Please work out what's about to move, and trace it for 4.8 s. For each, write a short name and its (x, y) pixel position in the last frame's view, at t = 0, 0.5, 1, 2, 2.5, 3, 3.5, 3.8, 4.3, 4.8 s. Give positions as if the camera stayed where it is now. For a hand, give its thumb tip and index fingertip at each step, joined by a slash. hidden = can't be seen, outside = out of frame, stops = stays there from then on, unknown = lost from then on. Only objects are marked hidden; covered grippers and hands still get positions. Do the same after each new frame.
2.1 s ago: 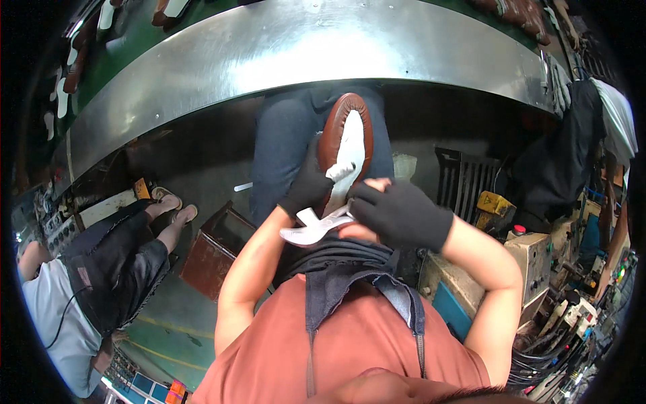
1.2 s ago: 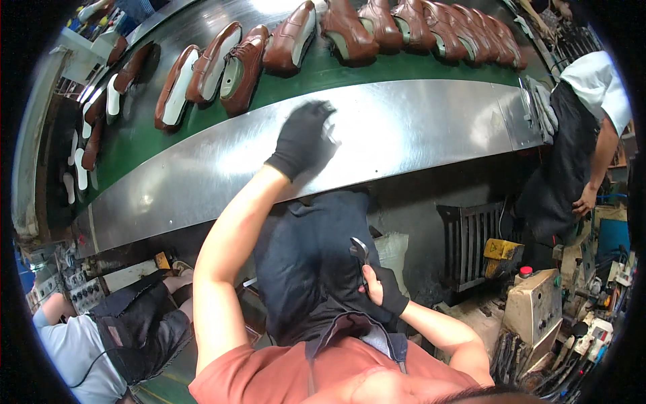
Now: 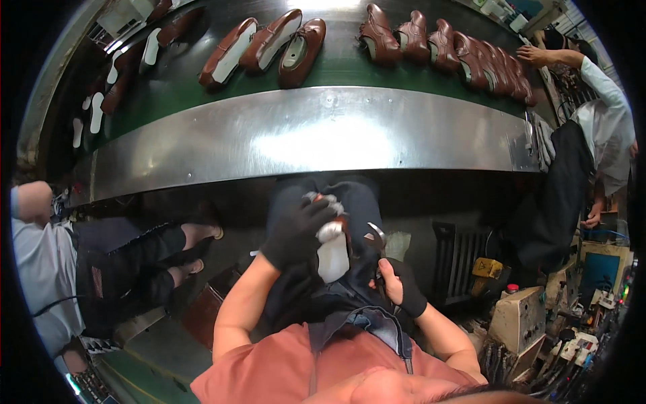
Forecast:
brown leather shoe: (330, 242) (330, 246) (335, 301) (336, 229) (336, 232) (336, 234) (335, 245) (314, 248) (344, 226) (329, 217)
metal lasting pliers: (378, 245) (339, 252) (343, 249) (351, 244) (345, 266) (353, 275) (360, 263) (388, 271) (343, 266) (344, 272)
left hand: (335, 231)/(336, 211) (311, 201)/(340, 207) (323, 289)/(332, 262) (344, 255)/(319, 230) (349, 252)/(319, 219) (331, 267)/(328, 259) (326, 293)/(313, 264) (317, 249)/(294, 219) (338, 269)/(323, 241) (329, 243)/(309, 223)
right hand: (381, 261)/(373, 278) (343, 256)/(334, 273) (355, 320)/(352, 313) (363, 253)/(376, 245) (358, 273)/(375, 262) (360, 285)/(367, 288) (369, 278)/(378, 278) (394, 285)/(396, 295) (353, 273)/(368, 267) (356, 280)/(368, 272)

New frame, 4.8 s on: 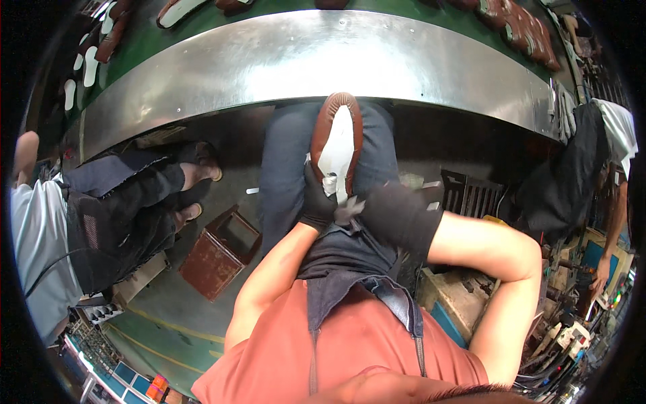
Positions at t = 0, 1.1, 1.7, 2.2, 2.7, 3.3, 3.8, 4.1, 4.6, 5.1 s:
brown leather shoe: (336, 147) (336, 152) (322, 155) (332, 158) (343, 157) (342, 155) (361, 89) outside stops
brown leather shoe: (331, 4) (331, 4) (331, 4) (331, 4) (331, 4) (331, 4) (331, 4) (331, 4) outside outside
metal lasting pliers: (351, 211) (354, 180) (318, 258) (353, 197) (364, 182) (351, 211) (384, 195) (383, 189) (380, 189) (386, 185)
left hand: (334, 178)/(313, 156) (346, 196)/(325, 169) (318, 169)/(314, 159) (297, 157)/(328, 151) (335, 161)/(333, 146) (348, 199)/(336, 151) (394, 80)/(380, 51) (415, 21)/outside outside (315, 30)/(311, 11)
right hand: (365, 222)/(378, 213) (364, 191)/(379, 179) (340, 245)/(347, 232) (364, 208)/(379, 206) (375, 194)/(387, 194) (358, 221)/(368, 205) (386, 208)/(381, 224) (386, 202)/(381, 217) (383, 203)/(378, 214) (387, 200)/(381, 216)

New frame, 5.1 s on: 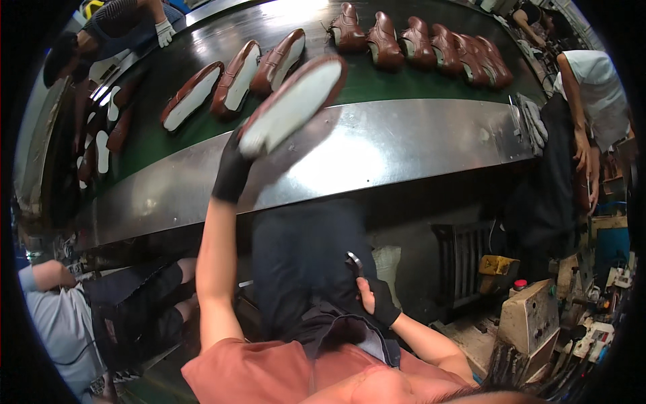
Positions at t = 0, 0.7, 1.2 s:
brown leather shoe: (293, 106) (295, 276) (285, 284)
metal lasting pliers: (356, 267) (327, 280) (305, 281)
left hand: (262, 148)/(257, 126) (299, 241)/(303, 230) (279, 259)/(304, 251)
right hand: (357, 280)/(357, 293) (335, 295)/(332, 305) (306, 295)/(307, 298)

